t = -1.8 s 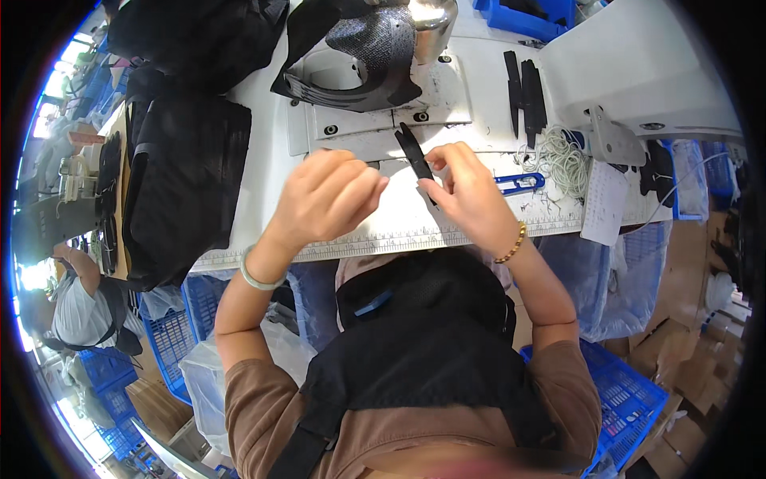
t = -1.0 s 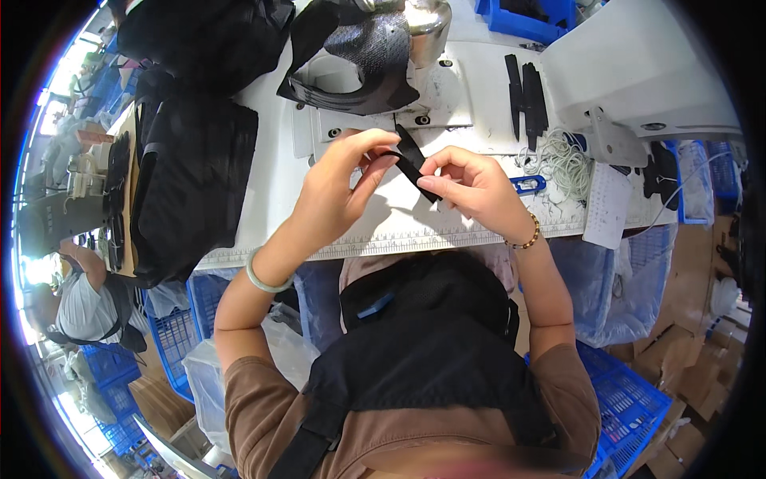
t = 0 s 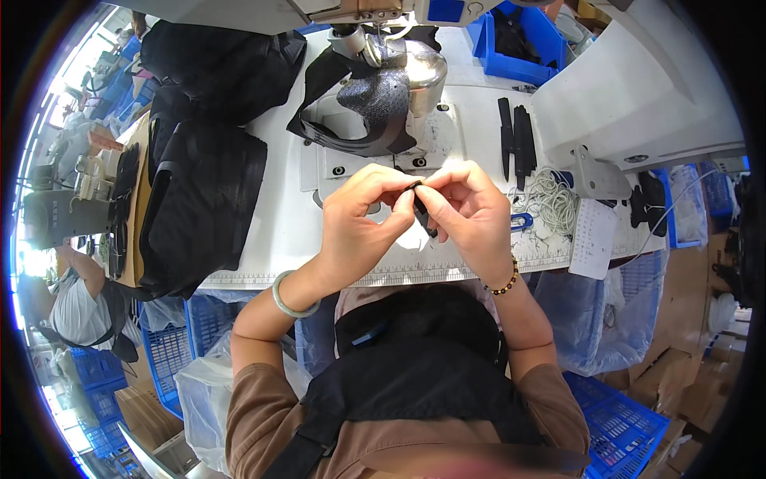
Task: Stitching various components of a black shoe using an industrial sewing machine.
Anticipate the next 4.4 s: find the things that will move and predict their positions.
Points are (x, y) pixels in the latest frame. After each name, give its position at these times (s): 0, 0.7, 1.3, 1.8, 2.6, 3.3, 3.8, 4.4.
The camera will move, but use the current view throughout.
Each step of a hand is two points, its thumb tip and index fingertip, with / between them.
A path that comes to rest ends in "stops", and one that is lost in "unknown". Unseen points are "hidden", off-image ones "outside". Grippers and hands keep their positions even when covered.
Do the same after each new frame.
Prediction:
black shoe upper: (371, 102) (371, 102) (371, 102) (381, 120) (372, 126) (369, 122) (370, 119) (382, 104)
short black webbing strip: (423, 208) (406, 198) (374, 158) (374, 98) (374, 90) (376, 82) (376, 81) (369, 80)
left hand: (408, 197)/(415, 181) (396, 197)/(398, 199) (360, 159)/(363, 161) (354, 89)/(354, 93) (367, 84)/(352, 99) (363, 73)/(350, 91) (366, 74)/(365, 85) (360, 58)/(357, 81)
right hand: (425, 195)/(429, 186) (422, 207)/(420, 169) (410, 184)/(416, 147) (402, 124)/(418, 101) (399, 130)/(393, 95) (398, 128)/(392, 91) (396, 125)/(392, 88) (402, 114)/(431, 102)

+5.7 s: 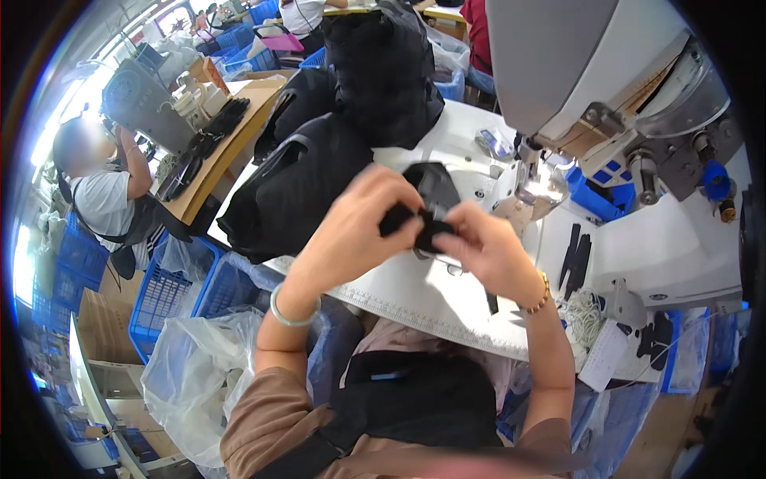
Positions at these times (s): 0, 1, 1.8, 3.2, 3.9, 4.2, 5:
black shoe upper: (425, 206) (419, 205) (223, 136) (305, 94) stops
black shoe upper: (293, 186) (293, 186) (293, 186) (293, 186) (317, 184) (227, 162) (474, 189)
left hand: (416, 214)/(412, 200) (427, 232)/(431, 216) (201, 152)/(201, 122) (296, 207)/(273, 175) (289, 199)/(271, 174) (202, 165)/(202, 160) (474, 152)/(465, 169)
right hand: (441, 245)/(453, 232) (448, 271)/(435, 256) (389, 304)/(385, 264) (423, 261)/(405, 243) (444, 267)/(432, 256) (446, 268)/(431, 257) (487, 237)/(480, 243)

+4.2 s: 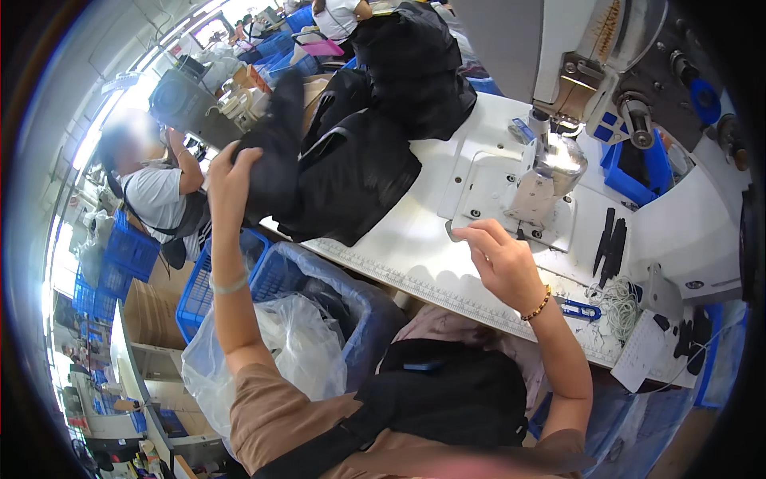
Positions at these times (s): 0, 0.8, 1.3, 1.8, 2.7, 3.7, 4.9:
black shoe upper: (275, 150) (500, 167) (535, 176) (519, 176) stops
short black webbing strip: hidden hidden (529, 258) (523, 255) (521, 259) (541, 260) (549, 244)
left hand: (253, 151)/(253, 148) (494, 132)/(488, 148) (540, 138)/(553, 128) (488, 231)/(491, 223) (505, 264)/(519, 253) (530, 260)/(540, 250) (531, 246)/(531, 250)
right hand: (477, 246)/(460, 234) (511, 212)/(506, 220) (543, 192)/(541, 201) (527, 272)/(533, 263) (522, 280)/(528, 276) (540, 265)/(545, 260) (548, 259)/(555, 226)

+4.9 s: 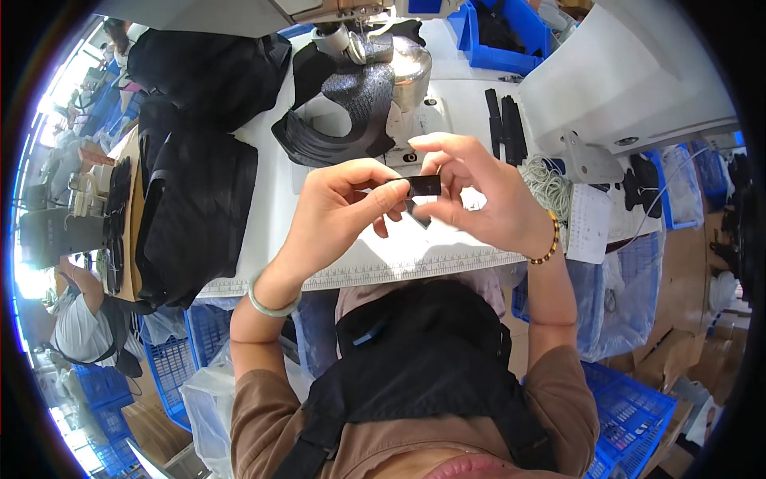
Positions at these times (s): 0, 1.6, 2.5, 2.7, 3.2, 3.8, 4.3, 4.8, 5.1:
black shoe upper: (353, 105) (368, 130) (365, 129) (363, 121) (365, 126) (368, 124) (370, 122) (340, 142) (332, 153)
short black webbing strip: (419, 186) (358, 77) (362, 74) (359, 68) (362, 67) (353, 70) (355, 67) (304, 100) (274, 124)
left hand: (401, 190)/(405, 193) (339, 80)/(341, 90) (349, 76)/(342, 93) (350, 72)/(344, 87) (351, 68)/(356, 76) (345, 61)/(350, 73) (346, 62)/(348, 76) (322, 71)/(325, 72) (322, 76)/(332, 76)
right hand: (430, 197)/(420, 153) (390, 110)/(415, 101) (394, 123)/(385, 90) (392, 120)/(383, 88) (392, 121)/(386, 83) (394, 111)/(408, 77) (392, 120)/(415, 101) (385, 117)/(409, 98) (385, 121)/(391, 95)

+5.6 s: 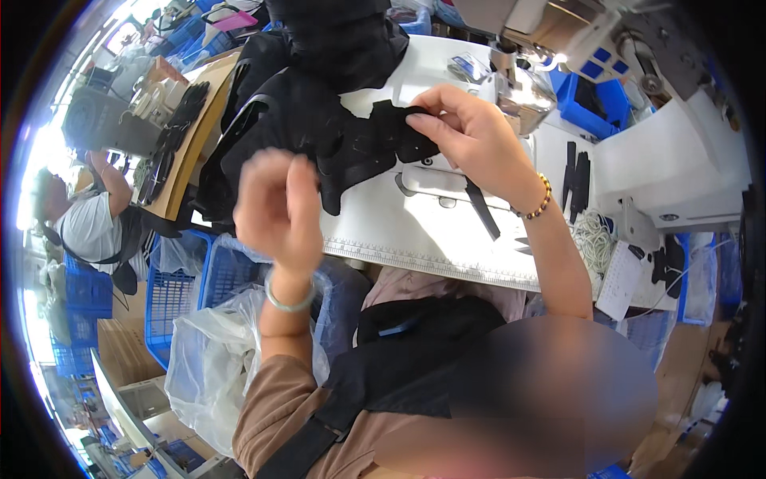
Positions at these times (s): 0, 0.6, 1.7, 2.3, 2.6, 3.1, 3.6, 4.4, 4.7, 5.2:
black shoe upper: (365, 141) (359, 154) (135, 109) (251, 80) (250, 84) (258, 75) (266, 65) (261, 60) stops
black shoe upper: (263, 126) (263, 126) (263, 126) (263, 126) (263, 126) (263, 126) (263, 126) (279, 144) (199, 138) (445, 158)
left hand: (298, 159)/(304, 171) (395, 172)/(403, 163) (99, 137)/(110, 127) (211, 109)/(217, 127) (212, 111)/(199, 113) (239, 117)/(224, 118) (242, 94)/(235, 93) (257, 176)/(231, 149) (181, 165)/(171, 167) (395, 109)/(424, 118)
right hand: (414, 125)/(415, 115) (406, 177)/(387, 161) (389, 196)/(375, 151) (411, 172)/(392, 158) (413, 175)/(394, 166) (418, 185)/(398, 175) (412, 186)/(395, 181) (409, 199)/(391, 192) (435, 209)/(420, 202) (462, 197)/(465, 204)

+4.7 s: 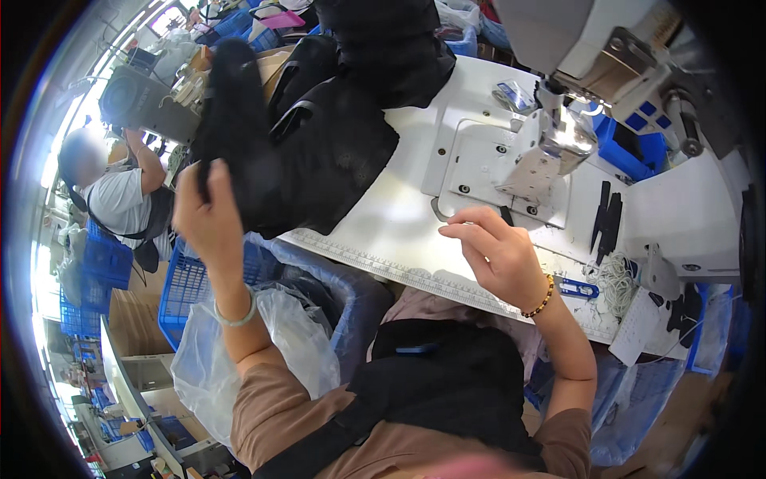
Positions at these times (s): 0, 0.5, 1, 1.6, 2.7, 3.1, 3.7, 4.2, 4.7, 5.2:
black shoe upper: (239, 138) (483, 189) (519, 154) (530, 153) (522, 158) stops
short black webbing strip: hidden hidden (518, 241) (518, 241) (506, 241) (510, 258) (532, 251) (526, 248) (533, 234) (519, 186)
left hand: (219, 163)/(209, 164) (440, 137)/(468, 149) (526, 101)/(529, 104) (535, 94)/(526, 120) (478, 244)/(497, 237) (480, 244)/(502, 248) (527, 245)/(537, 233) (522, 237)/(524, 228) (521, 231)/(519, 235) (508, 184)/(508, 183)
right hand: (467, 239)/(454, 231) (496, 231)/(497, 237) (542, 165)/(529, 169) (551, 165)/(542, 178) (516, 263)/(521, 253) (525, 272)/(518, 269) (538, 251)/(543, 245) (533, 241)/(542, 227) (530, 260)/(541, 222) (556, 222)/(574, 201)

